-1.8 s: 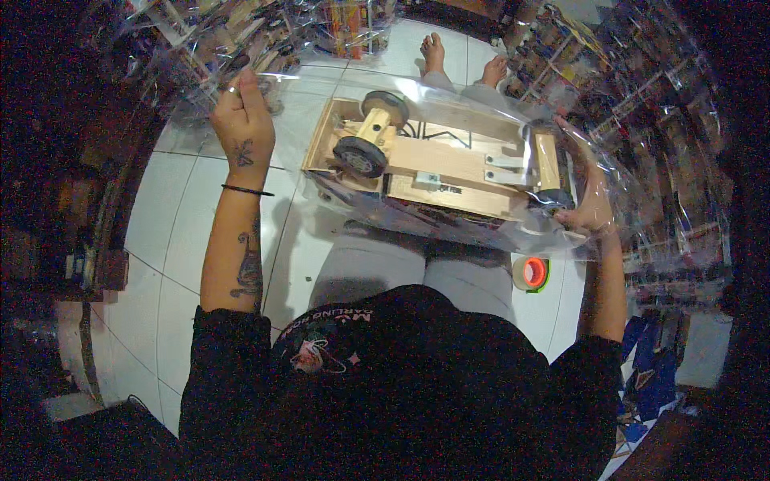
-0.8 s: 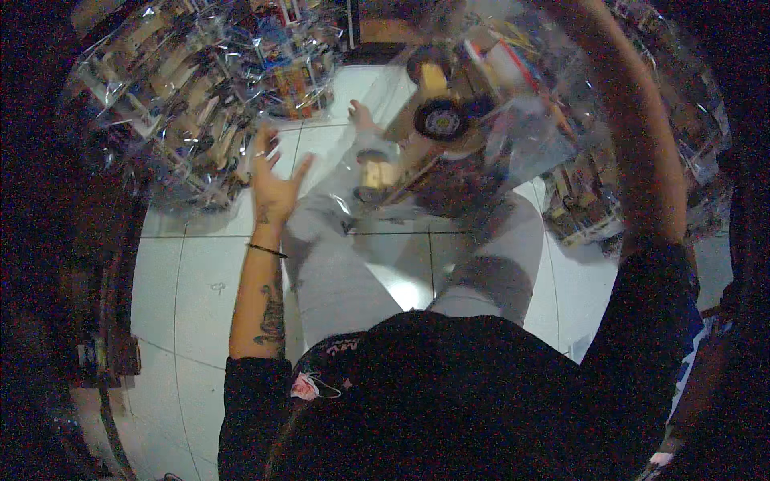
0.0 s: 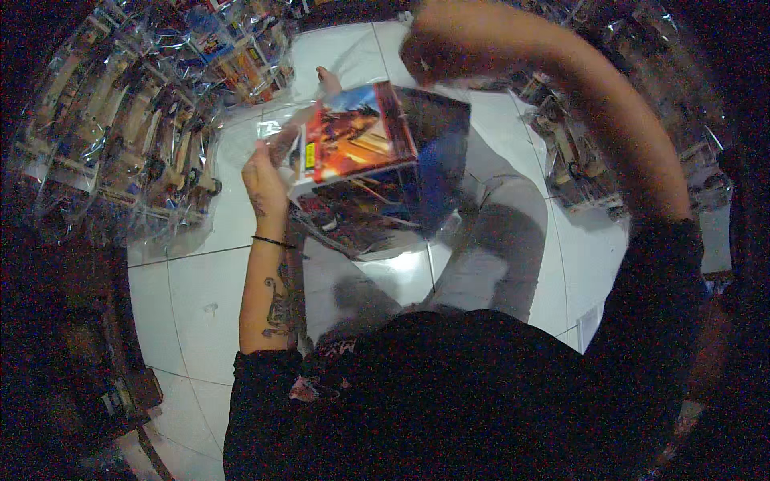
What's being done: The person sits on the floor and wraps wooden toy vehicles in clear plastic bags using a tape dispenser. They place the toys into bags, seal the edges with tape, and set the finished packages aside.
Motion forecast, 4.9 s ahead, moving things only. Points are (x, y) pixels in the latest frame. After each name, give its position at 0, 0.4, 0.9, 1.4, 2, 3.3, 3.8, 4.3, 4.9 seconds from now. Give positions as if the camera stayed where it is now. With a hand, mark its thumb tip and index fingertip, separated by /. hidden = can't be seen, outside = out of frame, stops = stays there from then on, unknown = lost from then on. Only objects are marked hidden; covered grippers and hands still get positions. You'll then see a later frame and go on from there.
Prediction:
wooden toy truck with blue roof: (379, 162) (334, 166) (326, 164) (333, 166) (334, 163) (413, 200) (403, 199) (403, 188) (405, 190)
clear plastic bag: (373, 150) (332, 166) (324, 165) (328, 167) (332, 163) (406, 192) (382, 195) (383, 191) (388, 192)
left hand: (256, 145)/(275, 140) (216, 175)/(232, 168) (212, 180)/(232, 172) (219, 185)/(239, 172) (220, 183)/(234, 168) (339, 224)/(331, 180) (485, 253)/(469, 179) (467, 226)/(409, 167) (455, 218)/(436, 166)
right hand: (434, 87)/(430, 66) (418, 148)/(416, 142) (429, 166)/(425, 174) (461, 143)/(428, 149) (467, 141)/(437, 154) (508, 44)/outside (440, 110)/(419, 98) (466, 156)/(431, 138) (476, 187)/(447, 168)

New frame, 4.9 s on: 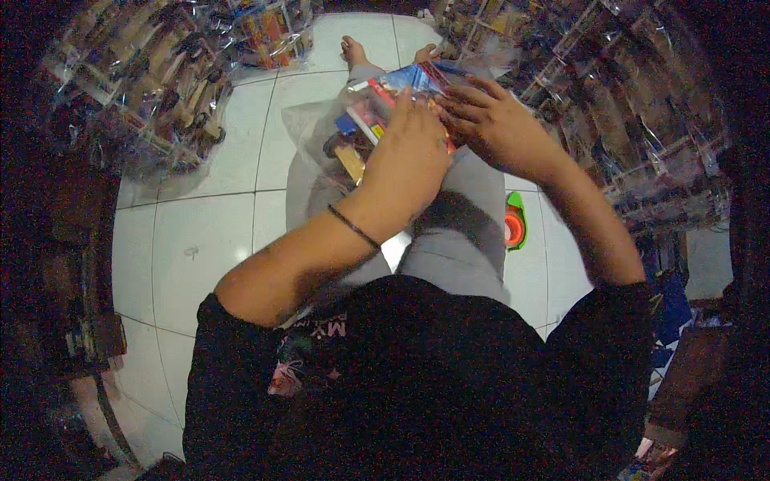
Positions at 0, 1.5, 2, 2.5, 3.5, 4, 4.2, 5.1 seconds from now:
wooden toy truck with blue roof: (403, 130) (399, 140) (400, 129) (391, 122) (354, 88) (398, 132) (389, 150) (377, 149)
clear plastic bag: (387, 130) (394, 140) (400, 129) (383, 118) (353, 81) (392, 127) (389, 145) (371, 148)
green and orange tape dispenser: (514, 222) (373, 42) (519, 212) (468, 227) hidden hidden hidden hidden
left hand: (446, 161)/(433, 110) (434, 185)/(428, 171) (430, 166)/(428, 153) (405, 193)/(431, 161) outside (249, 119)/(243, 144) (251, 146)/(248, 170) (381, 137)/(376, 134)
right hand: (468, 138)/(442, 117) (417, 30)/(406, 19) (546, 254)/(543, 185) (495, 235)/(489, 203) (407, 217)/(410, 195) (521, 107)/(514, 109) (486, 106)/(494, 86) (412, 117)/(412, 109)

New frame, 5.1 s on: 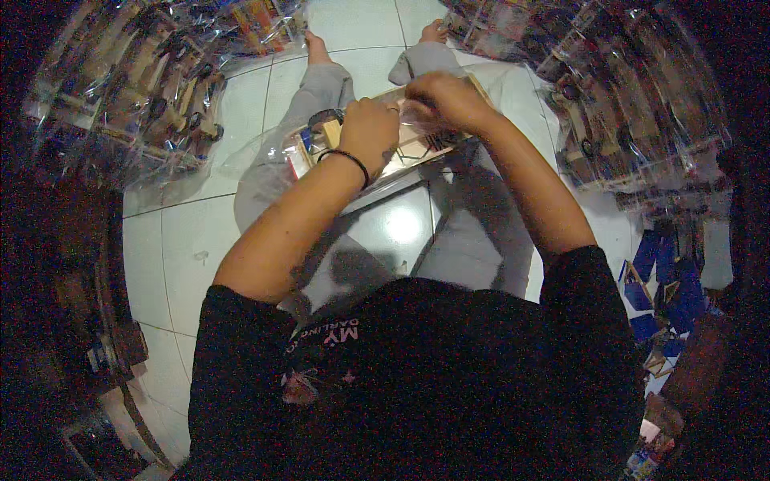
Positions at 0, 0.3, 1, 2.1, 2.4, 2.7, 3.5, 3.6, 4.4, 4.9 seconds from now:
wooden toy truck with blue roof: (385, 138) (392, 135) (395, 139) (396, 140) (393, 139) (397, 145) (416, 145) (419, 139) (431, 179) (434, 179)
clear plastic bag: (379, 138) (386, 139) (386, 143) (392, 140) (390, 139) (393, 143) (416, 138) (419, 112) (431, 163) (434, 179)
green and orange tape dispenser: hidden hidden (531, 60) (481, 207) (437, 214) (557, 189) (521, 166) stops
left hand: (389, 125)/(384, 121) (384, 120)/(380, 119) (393, 127)/(390, 129) (396, 120)/(392, 122) (391, 116)/(384, 118) (412, 99)/(396, 95) (337, 69)/(369, 98) (348, 96)/(375, 109) (427, 298)/(426, 195) (433, 278)/(452, 187)
right hand: (422, 101)/(422, 92) (528, 203)/(538, 207) (547, 81)/(560, 52) (493, 222)/(492, 179) (452, 215)/(452, 183) (560, 200)/(569, 188) (450, 94)/(421, 94) (461, 79)/(426, 85) (415, 50)/(402, 11) (434, 197)/(413, 164)

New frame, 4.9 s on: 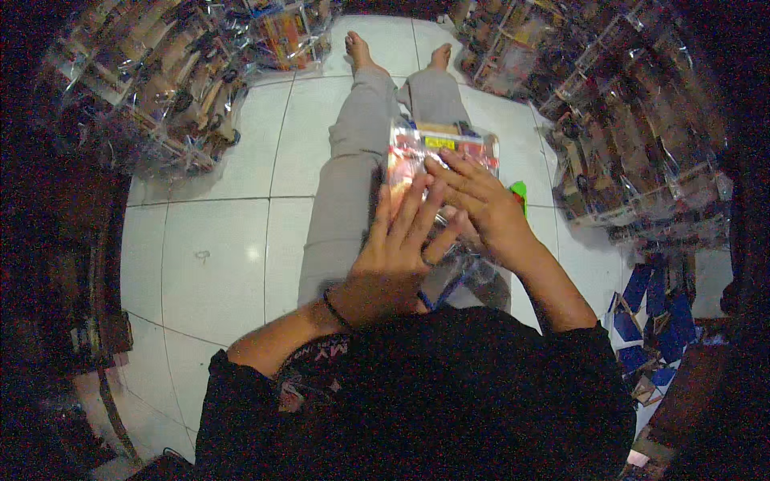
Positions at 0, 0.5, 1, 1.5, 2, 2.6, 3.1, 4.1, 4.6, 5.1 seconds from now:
wooden toy truck with blue roof: (443, 198) (441, 198) (444, 196) (447, 212) (443, 195) (435, 199) (411, 94) (441, 167) (439, 161) (443, 174)
clear plastic bag: (443, 198) (441, 198) (444, 198) (447, 215) (443, 197) (435, 201) (411, 94) (442, 154) (439, 158) (443, 167)
green and orange tape dispenser: (519, 196) (513, 207) (539, 116) (367, 193) (546, 202) (522, 206) (520, 223) stops
left hand: (435, 290)/(460, 203) (430, 283)/(452, 198) (438, 289)/(450, 215) (440, 297)/(445, 220) (428, 295)/(445, 217) (453, 265)/(484, 213) (431, 34)/(392, 44) (416, 162)/(369, 116) (437, 230)/(426, 111) (442, 218)/(461, 162)
right hand: (442, 213)/(426, 182) (509, 215)/(526, 221) (552, 141)/(564, 101) (389, 179)/(374, 148) (588, 236)/(556, 202) (519, 212)/(518, 191) (506, 120)/(529, 110) (439, 62)/(465, 21) (448, 178)/(445, 111) (512, 197)/(528, 165)

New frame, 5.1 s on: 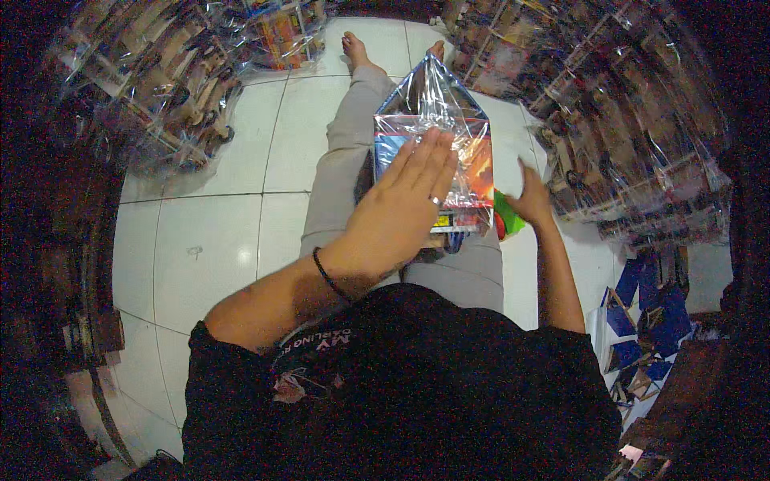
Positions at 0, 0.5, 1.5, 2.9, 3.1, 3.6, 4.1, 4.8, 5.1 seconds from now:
wooden toy truck with blue roof: (433, 162) (436, 155) (436, 165) (378, 187) (428, 187) (372, 170) (375, 158) (357, 151) (351, 157)
clear plastic bag: (433, 156) (435, 150) (435, 159) (378, 184) (427, 189) (372, 167) (364, 148) (352, 141) (348, 147)
green and orange tape dispenser: (508, 215) (577, 140) (540, 154) (546, 210) (546, 210) hidden hidden hidden hidden
left hand: (433, 205)/(451, 150) (440, 206)/(450, 156) (429, 218)/(443, 180) (336, 104)/(346, 113) (376, 139)/(358, 131) (438, 224)/(451, 186) (349, 160)/(315, 130) (316, 130)/(320, 134) (315, 117)/(316, 126)
right hand: (502, 191)/(517, 160) (583, 152)/(584, 140) (588, 189)/(556, 151) (434, 132)/(407, 143) (461, 125)/(429, 138) (363, 95)/(362, 117) (349, 120)/(333, 94) (347, 102)/(345, 91) (356, 112)/(331, 96)

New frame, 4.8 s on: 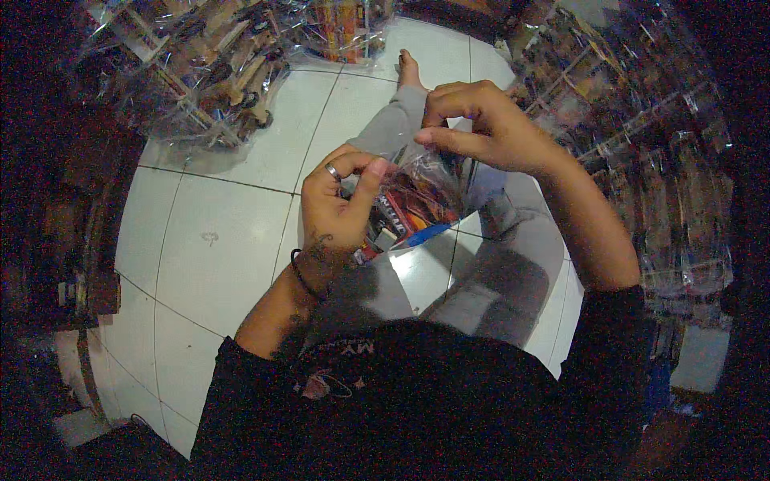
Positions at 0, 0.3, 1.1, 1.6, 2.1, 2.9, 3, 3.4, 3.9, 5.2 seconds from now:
wooden toy truck with blue roof: (421, 198) (411, 201) (406, 206) (405, 207) (411, 206) (405, 216) (405, 215) (426, 197) (411, 211) (417, 216)
clear plastic bag: (419, 186) (411, 189) (408, 192) (407, 198) (413, 197) (407, 208) (407, 207) (433, 186) (411, 206) (418, 211)
left hand: (383, 167)/(385, 171) (385, 152)/(383, 160) (396, 152)/(398, 155) (399, 159)/(397, 155) (402, 176)/(392, 165) (403, 172)/(405, 179) (403, 172)/(404, 174) (405, 179)/(401, 171) (392, 194)/(385, 182) (402, 202)/(391, 191)
right hand: (427, 146)/(426, 130) (430, 154)/(406, 128) (421, 154)/(415, 131) (425, 160)/(415, 142) (442, 154)/(446, 137) (441, 179)/(425, 164) (442, 178)/(426, 163) (462, 143)/(453, 121) (428, 183)/(418, 167) (435, 192)/(420, 174)

